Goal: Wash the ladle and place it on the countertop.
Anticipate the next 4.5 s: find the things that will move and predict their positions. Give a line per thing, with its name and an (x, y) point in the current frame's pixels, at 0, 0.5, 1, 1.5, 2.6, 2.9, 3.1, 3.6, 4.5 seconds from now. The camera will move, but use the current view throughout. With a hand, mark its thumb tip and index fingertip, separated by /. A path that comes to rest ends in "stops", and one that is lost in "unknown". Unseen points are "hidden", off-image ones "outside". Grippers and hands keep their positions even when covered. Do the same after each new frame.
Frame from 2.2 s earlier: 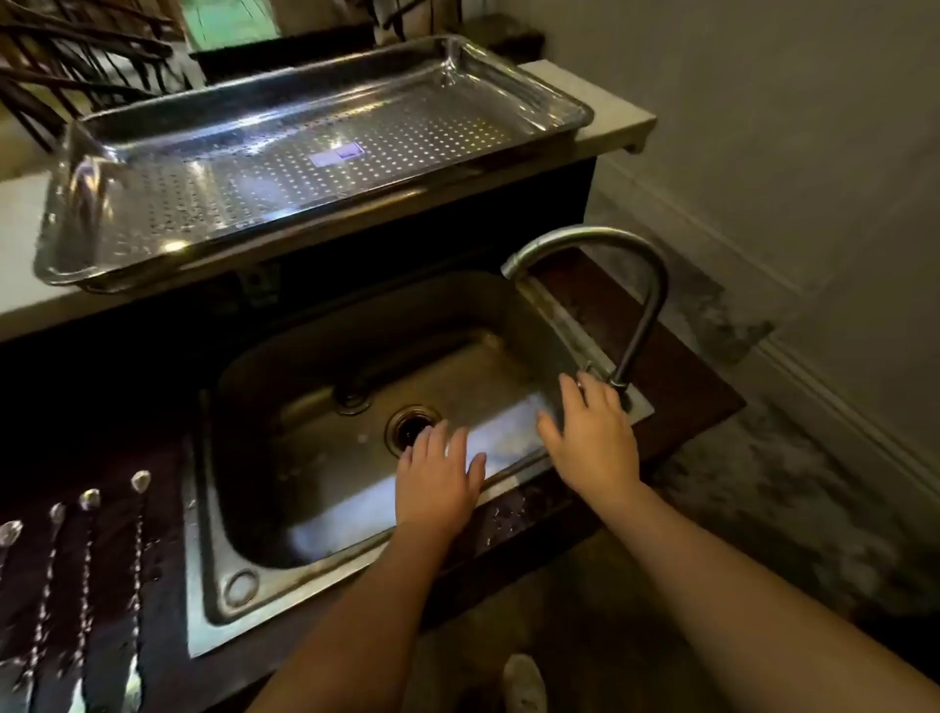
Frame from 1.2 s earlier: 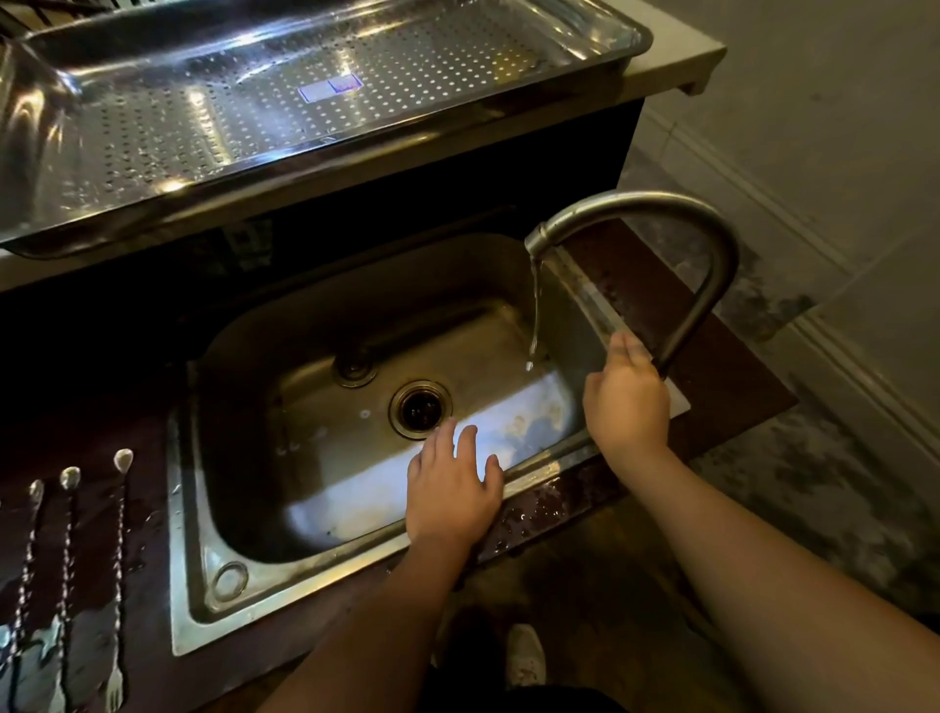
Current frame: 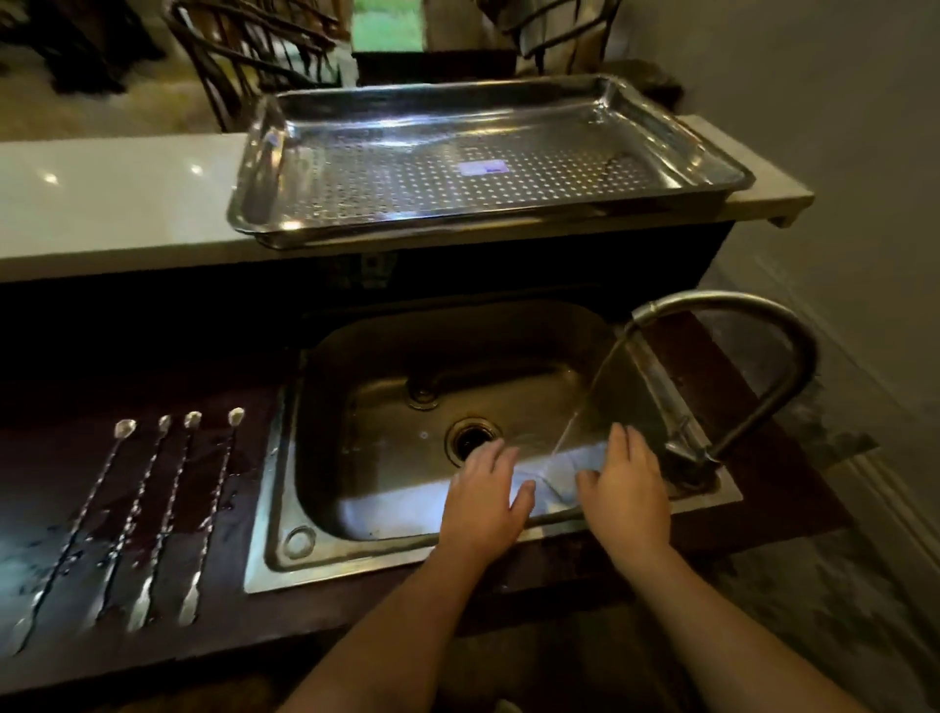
twisted bar spoon with fork end: (213, 512) (213, 512) (213, 512) (210, 510) (330, 419) (406, 418) (435, 413) (463, 417) (483, 407)
left hand: (530, 481)/(515, 445) (247, 449)/(237, 422) (203, 497)/(197, 502) (185, 511)/(201, 507) (301, 424)/(308, 427) (384, 419)/(385, 417) (445, 412)/(438, 431) (456, 409)/(467, 408) (478, 398)/(487, 401)
right hand: (588, 466)/(621, 421) (362, 446)/(384, 407) (223, 449)/(234, 470) (220, 473)/(223, 476) (357, 399)/(351, 413) (441, 404)/(441, 408) (477, 407)/(475, 412) (505, 410)/(504, 414) (561, 407)/(553, 413)

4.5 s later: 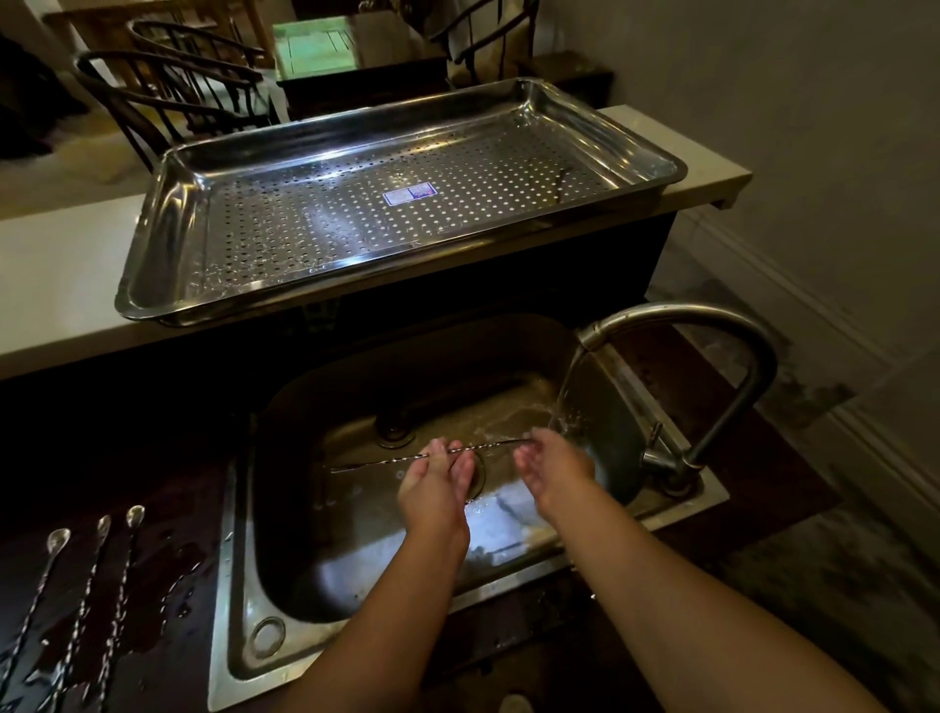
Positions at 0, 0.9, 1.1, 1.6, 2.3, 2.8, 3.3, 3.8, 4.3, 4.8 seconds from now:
twisted bar spoon with fork end: (445, 451) (474, 459) (509, 446) (595, 425) (642, 425) (643, 421) (524, 441) (378, 487) (261, 520) (161, 596)
left hand: (438, 442)/(448, 444) (469, 448)/(479, 453) (494, 439)/(505, 445) (581, 422)/(589, 425) (628, 423)/(635, 429) (523, 415)/(554, 422) (507, 431)/(527, 450) (354, 493)/(362, 494) (235, 544)/(249, 545) (133, 622)/(156, 623)
right hand: (528, 435)/(521, 444) (508, 442)/(510, 459) (538, 428)/(536, 445) (607, 413)/(597, 426) (669, 411)/(643, 415) (667, 409)/(646, 415) (555, 422)/(533, 436) (403, 464)/(386, 484) (265, 490)/(270, 496) (156, 550)/(163, 576)

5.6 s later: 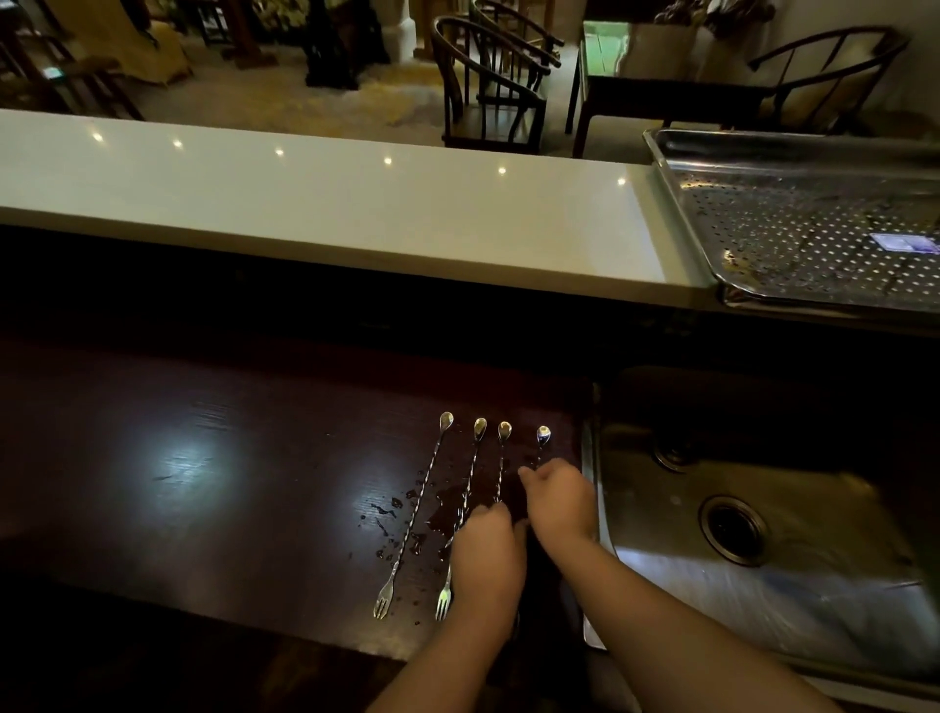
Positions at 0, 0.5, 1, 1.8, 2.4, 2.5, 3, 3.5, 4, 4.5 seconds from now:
twisted bar spoon with fork end: (495, 510) (495, 510) (496, 516) (640, 487) (789, 507) (800, 511) (859, 533) (888, 528) (868, 527) (908, 546)
left hand: (522, 516)/(505, 524) (471, 534)/(480, 528) (477, 534)/(482, 528) (604, 492)/(607, 485) (797, 503)/(817, 520) (802, 502)/(808, 506) (842, 516)/(860, 524) (873, 512)/(889, 520) (854, 511)/(870, 519) (896, 530)/(919, 544)
right hand: (525, 466)/(531, 496) (494, 496)/(504, 497) (501, 493)/(506, 502) (664, 464)/(668, 477) (831, 500)/(816, 497) (850, 509)/(830, 506) (909, 536)/(905, 543) outside/(936, 538) outside (930, 539)/outside

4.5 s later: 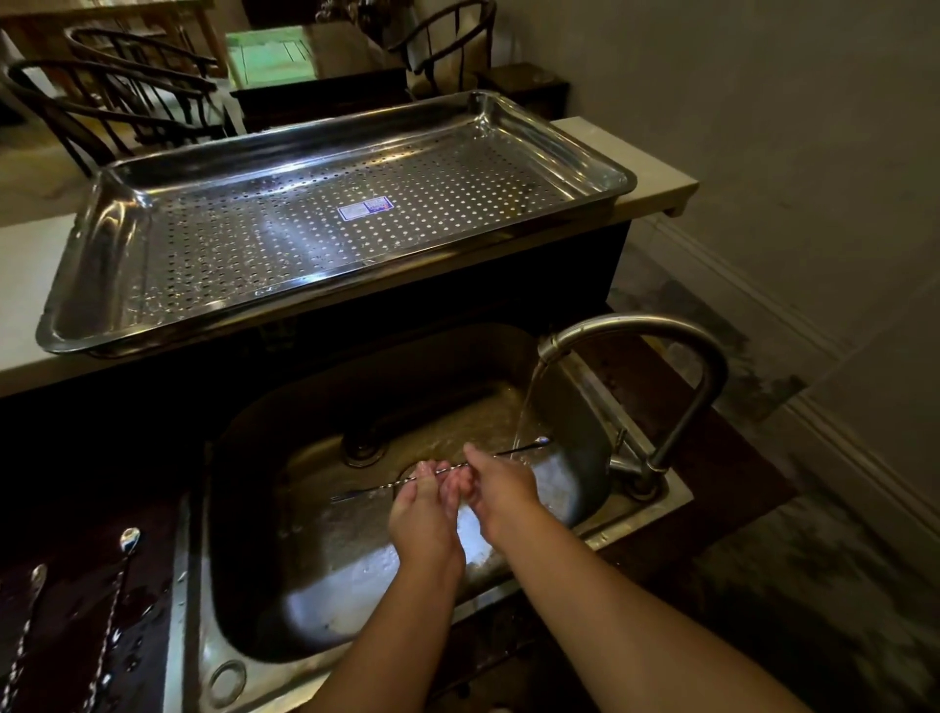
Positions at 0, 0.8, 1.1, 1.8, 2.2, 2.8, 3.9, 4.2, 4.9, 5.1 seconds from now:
twisted bar spoon with fork end: (444, 470) (569, 424) (591, 426) (549, 439) (407, 491) (206, 564) (58, 690) (57, 676) stops
twisted bar spoon with fork end: (16, 665) (16, 665) (16, 665) (16, 665) (16, 665) (16, 665) (16, 665) (16, 665) outside outside
left hand: (426, 464)/(441, 467) (528, 435)/(530, 437) (552, 433)/(561, 436) (493, 447)/(503, 456) (369, 498)/(379, 518) (173, 605)/(194, 601) outside outside outside outside
right hand: (461, 453)/(466, 466) (576, 415)/(566, 420) (583, 422)/(573, 421) (532, 437)/(523, 435) (403, 494)/(396, 501) (198, 564)/(189, 581) (51, 634)/(78, 637) (21, 636)/(51, 647) (6, 679)/(20, 685) (2, 682)/(5, 689)

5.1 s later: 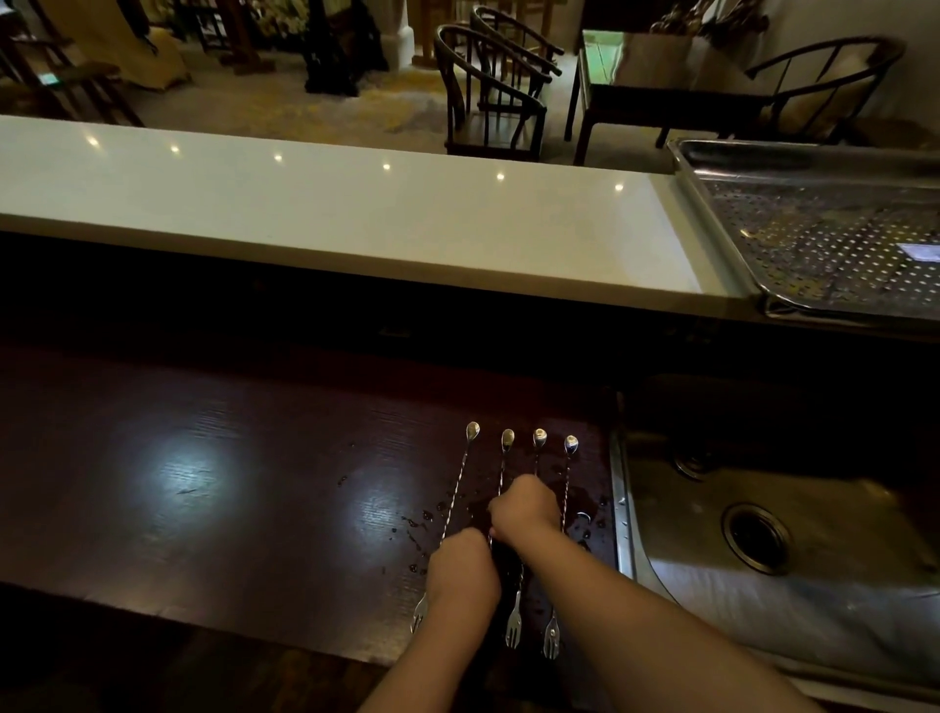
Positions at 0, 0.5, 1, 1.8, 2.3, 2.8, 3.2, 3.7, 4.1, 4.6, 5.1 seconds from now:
twisted bar spoon with fork end: (491, 532) (541, 497) (711, 518) (879, 519) (921, 531) (913, 535) (909, 538) outside outside outside outside
left hand: (468, 562)/(472, 553) (527, 515)/(526, 518) (687, 517)/(686, 520) (882, 508)/(882, 508) (909, 515)/(932, 524) (907, 518)/(927, 527) (910, 523)/(930, 532) outside outside outside outside
right hand: (496, 502)/(497, 508) (553, 469)/(551, 475) (756, 488)/(770, 502) (936, 527)/(921, 527) outside outside outside outside outside outside outside

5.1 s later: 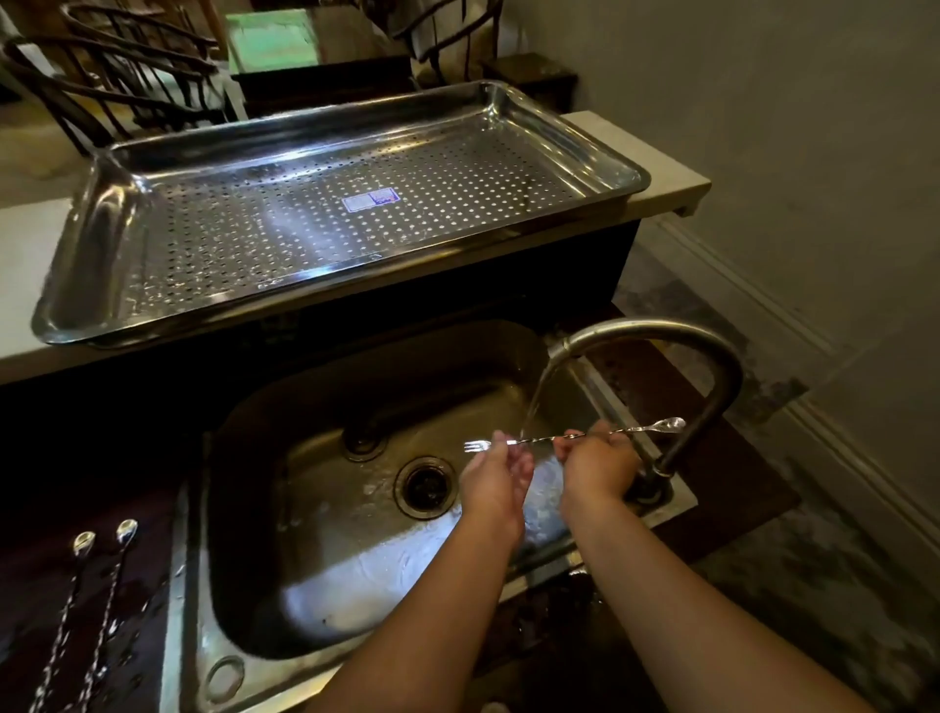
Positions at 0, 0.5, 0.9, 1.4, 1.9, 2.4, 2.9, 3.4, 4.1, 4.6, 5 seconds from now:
twisted bar spoon with fork end: (576, 435) (387, 490) (264, 536) (30, 653) outside outside stops
twisted bar spoon with fork end: outside outside outside outside outside outside outside outside outside (64, 597) (262, 508)
left hand: (505, 436)/(518, 444) (352, 504)/(360, 495) (224, 562)/(235, 557) outside/(8, 689) outside outside outside outside outside (22, 604)/(22, 598) (231, 518)/(251, 517)
right hand: (601, 425)/(579, 433) (418, 463)/(400, 487) (281, 495)/(260, 520) (33, 596)/(35, 613) outside/(11, 653) outside/(5, 641) outside outside outside (138, 530)/(128, 548) (309, 476)/(303, 492)

